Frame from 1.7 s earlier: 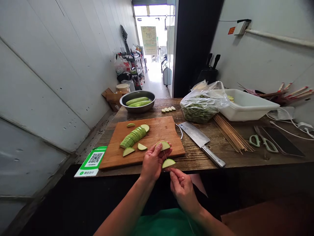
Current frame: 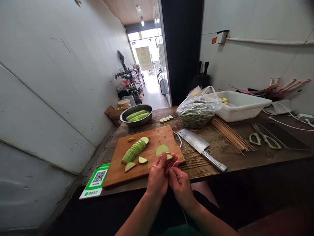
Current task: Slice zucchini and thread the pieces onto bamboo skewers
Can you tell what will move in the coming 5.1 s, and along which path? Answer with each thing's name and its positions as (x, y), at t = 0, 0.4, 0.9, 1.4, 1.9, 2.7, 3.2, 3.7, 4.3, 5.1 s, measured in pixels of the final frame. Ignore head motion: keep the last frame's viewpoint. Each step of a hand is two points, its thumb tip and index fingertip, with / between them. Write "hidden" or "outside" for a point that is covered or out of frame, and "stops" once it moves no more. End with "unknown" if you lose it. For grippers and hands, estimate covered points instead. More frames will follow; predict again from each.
bamboo skewer: (169, 168) (174, 168) (172, 174) (172, 171) (180, 164) (179, 163) (179, 174) (179, 174) (179, 175) (178, 173)
half-moon zucchini slice: (168, 157) (171, 161) (169, 167) (170, 165) (177, 156) (176, 156) (176, 168) (176, 168) (175, 169) (175, 166)
half-moon zucchini slice: (162, 149) (165, 146) (164, 153) (168, 158) (173, 151) (173, 151) (171, 162) stops
half-moon zucchini slice: (144, 140) (144, 140) (144, 140) (144, 140) (144, 140) (150, 137) (160, 144) (160, 145) (160, 146) (164, 150)
left hand: (168, 154)/(170, 156) (159, 150)/(164, 148) (162, 149)/(164, 148) (165, 152)/(167, 152) (148, 136)/(145, 132) (154, 139)/(153, 136) (159, 143)/(161, 141) (159, 144)/(160, 142) (160, 145)/(161, 143) (163, 149)/(164, 147)
right hand: (170, 169)/(168, 180) (171, 166)/(169, 175) (170, 172)/(168, 181) (169, 171)/(168, 180) (177, 161)/(175, 168) (177, 161)/(175, 168) (177, 172)/(176, 180) (177, 172)/(176, 180) (177, 172)/(176, 181) (176, 171)/(175, 179)

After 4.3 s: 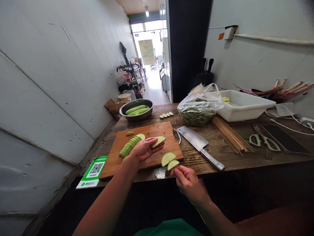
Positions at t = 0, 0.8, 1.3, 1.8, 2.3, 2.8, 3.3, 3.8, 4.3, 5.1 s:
bamboo skewer: (176, 171) (176, 169) (176, 165) (178, 164) (178, 165) (179, 163) (177, 162) (180, 162) (177, 170) (178, 169)
half-moon zucchini slice: (173, 165) (173, 162) (173, 159) (175, 157) (175, 157) (176, 155) (174, 155) (177, 155) (174, 163) (176, 162)
half-moon zucchini slice: (168, 158) (168, 156) (169, 153) (171, 151) (171, 151) (173, 150) (170, 150) (173, 150) (169, 156) (171, 156)
half-moon zucchini slice: (158, 141) (162, 145) (165, 145) (168, 143) (168, 143) (170, 142) (167, 144) (171, 145) (164, 148) (167, 149)
half-moon zucchini slice: (141, 136) (141, 136) (141, 136) (141, 136) (141, 136) (141, 136) (144, 136) (149, 134) (155, 133) (150, 137)
left hand: (158, 140)/(160, 139) (161, 144)/(162, 143) (163, 141)/(166, 143) (136, 132)/(133, 130) (144, 137)/(145, 132) (145, 142)/(147, 137) (147, 139)/(141, 137) (150, 139)/(151, 133) (155, 131)/(155, 132) (140, 159)/(147, 155)
right hand: (174, 168)/(172, 177) (173, 166)/(172, 174) (174, 163)/(173, 171) (176, 161)/(173, 168) (176, 161)/(173, 167) (177, 159)/(173, 164) (174, 160)/(172, 163) (179, 166)/(175, 166) (178, 173)/(173, 178) (179, 173)/(175, 176)

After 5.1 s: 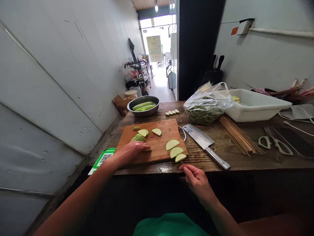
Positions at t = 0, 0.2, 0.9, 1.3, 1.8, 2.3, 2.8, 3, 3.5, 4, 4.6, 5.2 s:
bamboo skewer: (183, 164) (181, 166) (178, 166) (178, 166) (178, 166) (179, 168) (178, 167) (178, 166) (174, 164) stops
half-moon zucchini slice: (181, 157) (179, 159) (176, 160) (175, 160) (176, 161) (176, 162) (176, 160) (176, 160) (172, 157) stops
half-moon zucchini slice: (176, 151) (175, 153) (171, 154) (170, 155) (171, 155) (171, 157) (171, 154) (171, 154) (168, 151) stops
half-moon zucchini slice: (172, 144) (170, 146) (166, 146) (165, 147) (166, 148) (166, 149) (166, 147) (167, 146) (166, 143) (167, 143) (163, 146) (163, 144)
left hand: (146, 152)/(152, 149) (148, 149)/(154, 149) (158, 137)/(160, 136) (159, 138)/(160, 136) (159, 139)/(161, 137) (163, 141)/(163, 140) (160, 138)/(164, 138) (163, 141)/(166, 140) (166, 141)/(167, 141) (166, 142)/(168, 142) (160, 138)/(164, 139) (154, 134)/(162, 131)
right hand: (184, 168)/(179, 170) (182, 169)/(178, 172) (180, 170)/(176, 173) (180, 170)/(174, 172) (180, 171)/(175, 172) (180, 172)/(175, 173) (178, 170)/(174, 172) (178, 169)/(174, 171) (175, 167)/(169, 169) stops

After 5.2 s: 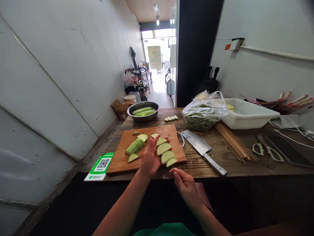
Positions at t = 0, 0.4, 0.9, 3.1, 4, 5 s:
bamboo skewer: (174, 168) (171, 175) hidden (170, 168) stops
half-moon zucchini slice: (172, 162) (170, 169) (167, 154) (169, 160) stops
half-moon zucchini slice: (167, 156) (165, 163) hidden (168, 151) (165, 156) (167, 155)
half-moon zucchini slice: (163, 148) (162, 156) hidden (163, 142) (164, 145) (163, 147)
small half-moon zucchini slice: (161, 141) (158, 148) hidden (162, 136) (160, 138) (163, 140)
left hand: (155, 139)/(162, 136) (151, 148)/(156, 141) (167, 153)/(168, 151) (169, 147)/(170, 147) (163, 141)/(164, 142) (162, 138)/(165, 139)
right hand: (174, 172)/(169, 173) (171, 179)/(165, 178) unknown

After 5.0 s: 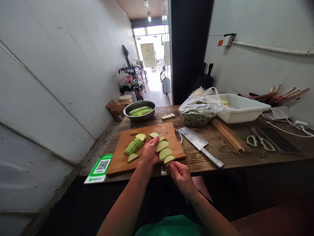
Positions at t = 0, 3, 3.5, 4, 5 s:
half-moon zucchini slice: (154, 134) (154, 134) (154, 134) (156, 135) (156, 140)
bamboo skewer: hidden hidden (237, 133) (214, 173) (179, 175)
left hand: (160, 137)/(163, 137) (162, 150)/(161, 142) (162, 153)/(162, 146) (152, 139)/(158, 132) (155, 139)/(156, 137)

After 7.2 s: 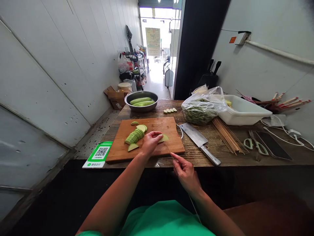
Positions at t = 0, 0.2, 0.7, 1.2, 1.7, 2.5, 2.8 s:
half-moon zucchini slice: (164, 138) (161, 139) (158, 140) (164, 140) (163, 140) (164, 141) (164, 142)
bamboo skewer: (176, 162) (174, 163) (170, 166) stops
left hand: (164, 136)/(162, 135) (160, 135)/(160, 132) (136, 145)/(136, 143) (163, 141)/(161, 138) (163, 137)/(161, 136) (164, 139)/(162, 138) (164, 139)/(163, 139)
right hand: (173, 161)/(170, 154) (173, 162)/(169, 156) (167, 165)/(164, 158) (169, 160)/(166, 159) (171, 162)/(166, 158) stops

